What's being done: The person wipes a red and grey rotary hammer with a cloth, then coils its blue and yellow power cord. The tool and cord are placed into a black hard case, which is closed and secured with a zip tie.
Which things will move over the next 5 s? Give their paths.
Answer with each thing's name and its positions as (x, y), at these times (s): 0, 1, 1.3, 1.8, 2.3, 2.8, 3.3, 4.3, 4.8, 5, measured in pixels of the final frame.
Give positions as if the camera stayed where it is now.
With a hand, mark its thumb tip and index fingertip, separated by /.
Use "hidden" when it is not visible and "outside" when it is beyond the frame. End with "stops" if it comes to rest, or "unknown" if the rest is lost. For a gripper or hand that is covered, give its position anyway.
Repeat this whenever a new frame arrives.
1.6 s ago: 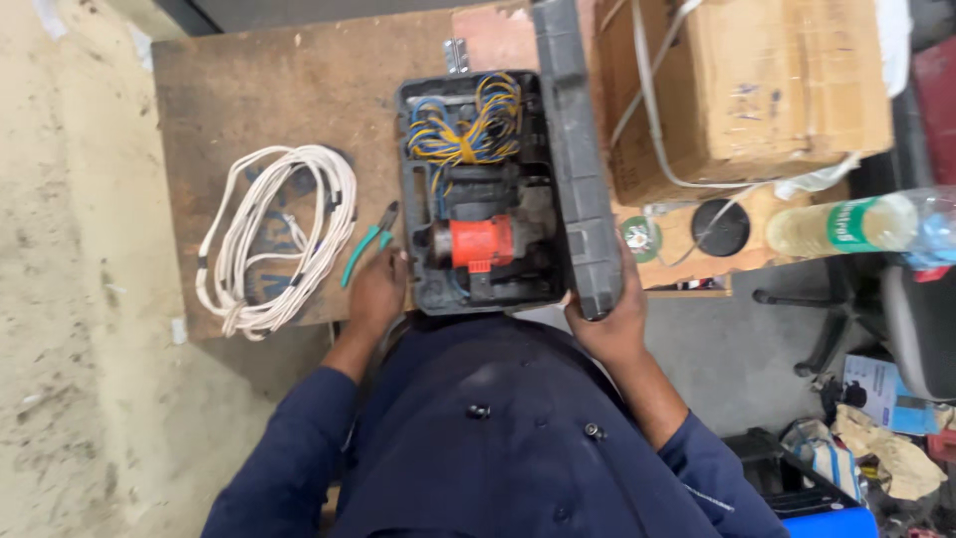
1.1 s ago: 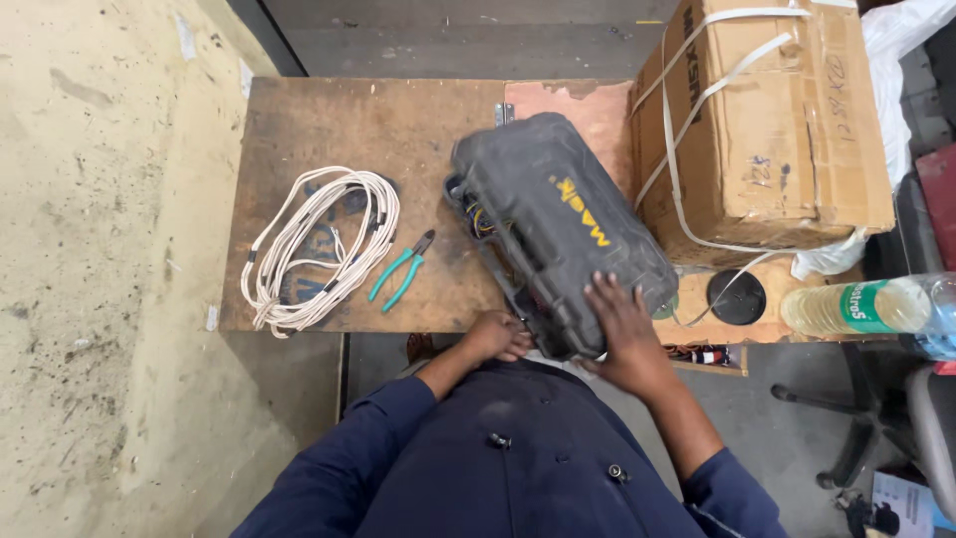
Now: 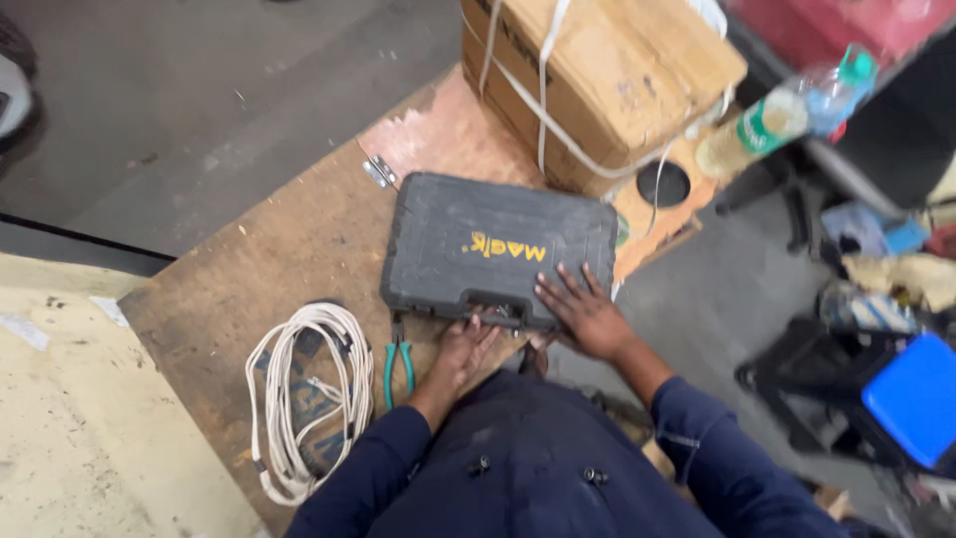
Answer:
long white packing strap: (542, 97) (542, 97) (542, 97) (542, 97) (542, 97) (542, 97) (542, 97) (583, 154) (600, 178) (599, 185)
left hand: (480, 311)/(488, 304) (408, 285)/(389, 273) (428, 270)/(384, 278) (409, 264)/(381, 252) (481, 309)/(477, 281) (626, 279)/(605, 243) (521, 221)/(492, 186) (424, 368)/(404, 354) (422, 375)/(399, 381) (424, 349)/(407, 342)
right hand: (554, 338)/(539, 286) (477, 322)/(479, 312) (483, 324)/(484, 317) (462, 323)/(472, 311) (485, 348)/(477, 325) (538, 301)/(516, 301) (615, 197)/(529, 200) unknown

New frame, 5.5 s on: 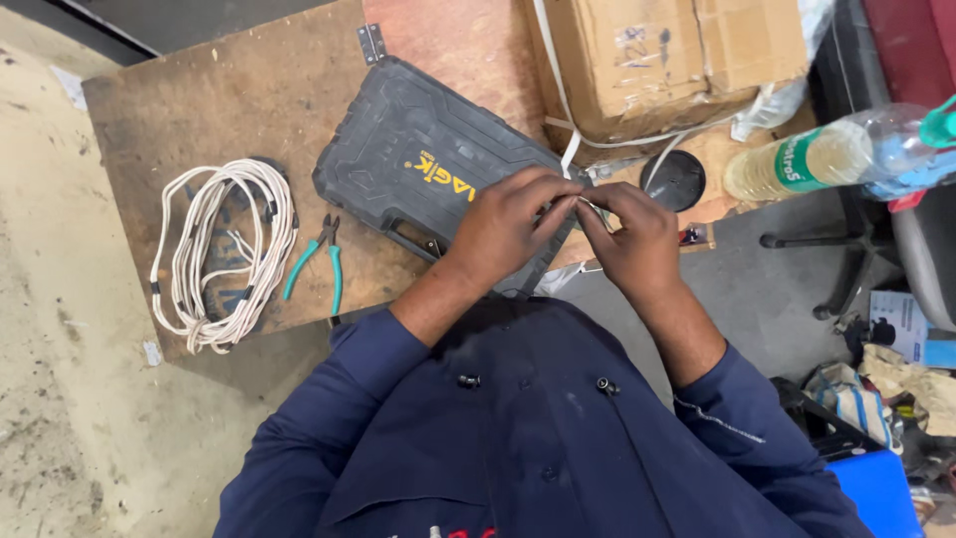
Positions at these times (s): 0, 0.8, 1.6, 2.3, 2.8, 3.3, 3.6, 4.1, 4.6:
teal-handled cutting pliers: (320, 259) (320, 259) (320, 259) (320, 259) (320, 259) (320, 259) (314, 247) (320, 281) (365, 264)
long white packing strap: (571, 146) (580, 146) (584, 149) (575, 160) (570, 120) stops
short white plastic tie strip: hidden hidden (496, 104) (524, 121) (543, 133) (545, 128) (544, 131) (552, 136) (536, 124)
left hand: (574, 205)/(576, 184) (574, 208)/(569, 195) (400, 51)/(409, 55) (361, 128)/(359, 124) (341, 274)/(319, 250) (323, 273)/(319, 263) (329, 277)/(291, 239) (339, 285)/(341, 294) (375, 264)/(391, 265)
right hand: (578, 205)/(587, 195) (590, 219)/(602, 217) (653, 215)/(655, 212) (610, 272)/(610, 270) (618, 254)/(637, 258) (553, 122)/(555, 119) (563, 140)/(572, 154) (545, 135)/(543, 127) (553, 99)/(547, 109)

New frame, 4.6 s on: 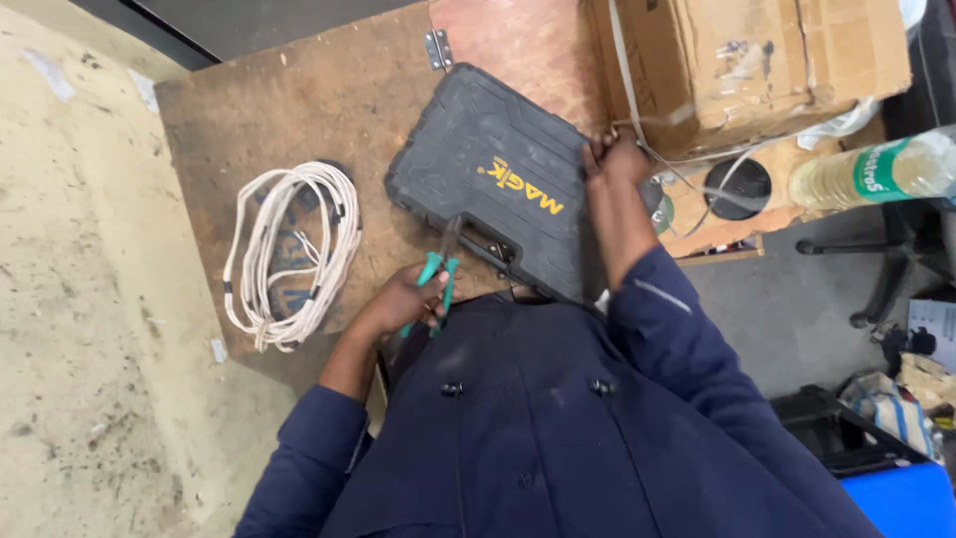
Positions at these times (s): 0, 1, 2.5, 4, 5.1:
teal-handled cutting pliers: (438, 269) (579, 91) (550, 74) (388, 238) (388, 238)
short white plastic tie strip: (615, 134) (656, 175) (634, 185) (456, 242) (457, 273)
left hand: (449, 270)/(460, 271) (613, 108)/(636, 76) (556, 79)/(543, 72) (439, 237)/(435, 229) (471, 254)/(471, 253)
right hand: (628, 109)/(622, 119) (646, 149)/(646, 151) (630, 150)/(626, 153) (462, 311)/(468, 308) (451, 288)/(446, 295)

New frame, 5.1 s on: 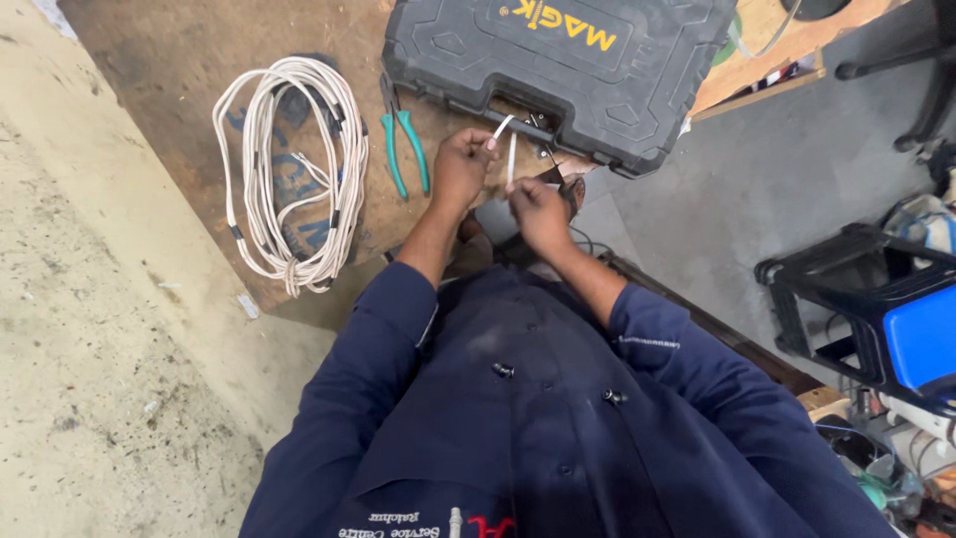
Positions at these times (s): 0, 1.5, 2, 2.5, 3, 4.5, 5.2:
black hard tool case: (560, 42) (560, 42) (560, 42) (560, 42) (560, 42) (543, 16) (543, 15)
short white plastic tie strip: (508, 139) (516, 91) (521, 138) (494, 125) (504, 123) (506, 122) (518, 134)
left hand: (509, 122)/(508, 121) (505, 118)/(513, 90) (501, 134)/(507, 95) (488, 125)/(486, 124) (489, 123)/(492, 123) (513, 125)/(502, 123) (516, 120)/(524, 112)
right hand: (496, 167)/(490, 179) (508, 145)/(501, 131) (495, 138)/(505, 100) (492, 130)/(480, 141) (510, 135)/(507, 142) (523, 121)/(521, 115) (541, 135)/(529, 125)

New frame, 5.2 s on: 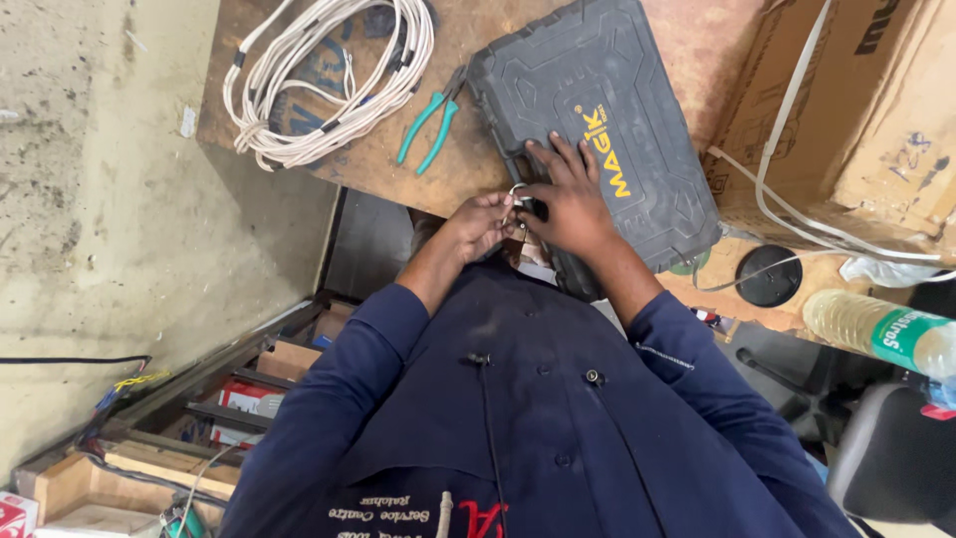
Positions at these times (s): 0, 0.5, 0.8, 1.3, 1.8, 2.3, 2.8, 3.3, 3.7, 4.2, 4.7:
left hand: (519, 191)/(529, 192) (503, 206)/(497, 203) (496, 197)/(494, 194) (519, 182)/(522, 197) (528, 202)/(528, 200) (513, 191)/(509, 184) (512, 203)/(516, 180) (513, 204)/(508, 181) (522, 199)/(513, 192) (508, 203)/(498, 203) (513, 216)/(500, 221)

